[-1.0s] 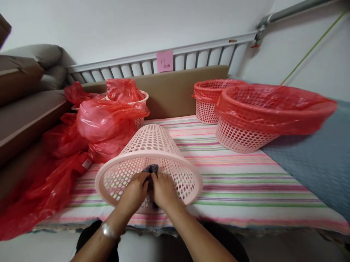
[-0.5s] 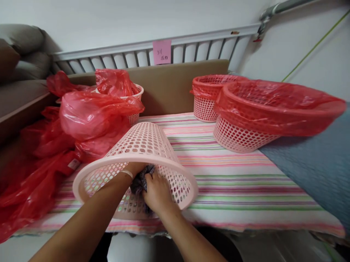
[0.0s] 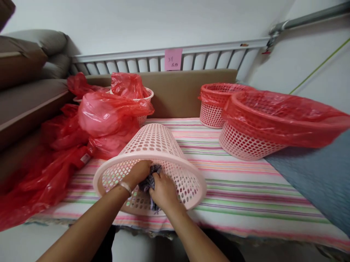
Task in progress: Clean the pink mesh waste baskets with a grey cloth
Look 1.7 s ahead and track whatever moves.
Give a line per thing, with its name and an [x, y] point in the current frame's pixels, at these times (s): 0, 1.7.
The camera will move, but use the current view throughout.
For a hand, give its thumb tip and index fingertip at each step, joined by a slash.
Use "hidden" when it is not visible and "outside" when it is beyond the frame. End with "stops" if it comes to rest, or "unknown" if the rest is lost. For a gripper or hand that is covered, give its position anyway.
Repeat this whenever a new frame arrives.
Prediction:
pink mesh waste basket: [150, 166] [156, 173]
grey cloth: [149, 181] [170, 185]
left hand: [155, 166]/[154, 163] [170, 199]/[164, 175]
right hand: [153, 186]/[154, 178] [190, 179]/[190, 178]

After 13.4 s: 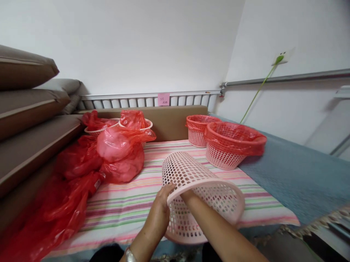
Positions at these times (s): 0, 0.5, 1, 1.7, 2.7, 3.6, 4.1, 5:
pink mesh waste basket: [196, 191] [161, 199] [168, 217] [158, 208] [156, 204] [153, 203] stops
grey cloth: hidden [202, 252] [192, 217] [182, 182] [159, 212] [161, 205] [162, 196] [141, 207]
left hand: [168, 198]/[174, 185] [128, 192]/[134, 184] [132, 192]/[139, 180] [174, 217]/[162, 190] outside/[166, 232] [163, 253]/[165, 216] [160, 254]/[160, 216] [157, 249]/[160, 231]

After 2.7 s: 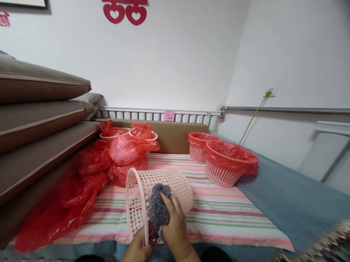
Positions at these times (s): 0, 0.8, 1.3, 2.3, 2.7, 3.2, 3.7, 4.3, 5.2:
pink mesh waste basket: [157, 199] [156, 196] [155, 198] [155, 196] [154, 198] [152, 198] [152, 195] stops
grey cloth: [159, 205] [161, 201] [163, 194] [146, 199] [185, 185] [173, 189] [148, 199] [151, 200] [148, 198]
left hand: [160, 245]/[164, 224] [161, 230]/[164, 208] [158, 235]/[160, 210] [156, 232]/[159, 220] [161, 230]/[164, 213] [157, 224]/[156, 197] [158, 224]/[161, 206] [156, 233]/[162, 211] [158, 233]/[164, 213]
right hand: [169, 214]/[162, 192] [167, 213]/[163, 188] [171, 207]/[164, 185] [153, 214]/[146, 188] [188, 193]/[186, 179] [175, 198]/[174, 181] [151, 212]/[150, 185] [158, 212]/[151, 192] [151, 206]/[151, 184]

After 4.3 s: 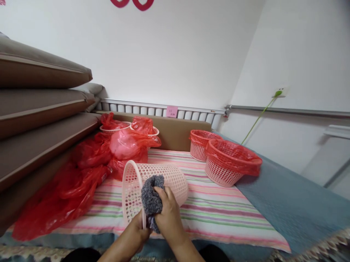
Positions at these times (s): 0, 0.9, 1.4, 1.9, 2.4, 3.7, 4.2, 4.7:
grey cloth: [152, 196] [149, 195] [154, 199] [189, 182] [150, 193] [149, 190] [184, 176] [184, 176]
left hand: [156, 231]/[163, 209] [159, 231]/[165, 211] [154, 240]/[168, 219] [149, 246]/[168, 209] [154, 235]/[165, 217] [145, 242]/[164, 220] [146, 249]/[165, 213] [156, 223]/[159, 193]
right hand: [159, 210]/[152, 189] [152, 203]/[152, 181] [158, 210]/[154, 188] [191, 188]/[193, 177] [152, 205]/[150, 181] [151, 200]/[149, 178] [186, 180]/[188, 171] [187, 181]/[189, 173]

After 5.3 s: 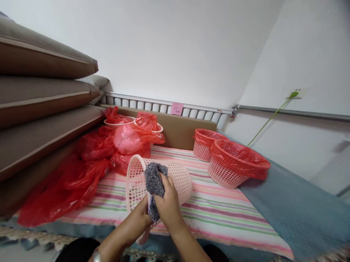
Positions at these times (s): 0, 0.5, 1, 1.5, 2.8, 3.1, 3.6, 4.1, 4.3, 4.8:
grey cloth: [155, 183] [189, 175] [177, 178] [167, 179] [169, 175] [189, 173] [187, 173] [156, 184] [158, 181] [188, 172]
left hand: [160, 218]/[164, 189] [161, 223]/[169, 193] [160, 222]/[168, 194] [158, 222]/[167, 195] [156, 227]/[168, 198] [155, 234]/[169, 200] [164, 212]/[166, 187] [163, 215]/[168, 195] [162, 216]/[168, 193] [166, 222]/[173, 197]
right hand: [157, 191]/[155, 171] [191, 180]/[193, 171] [178, 184]/[181, 171] [171, 189]/[171, 170] [172, 183]/[173, 168] [191, 176]/[192, 170] [188, 179]/[190, 171] [158, 193]/[156, 173] [163, 190]/[162, 170] [190, 176]/[191, 169]

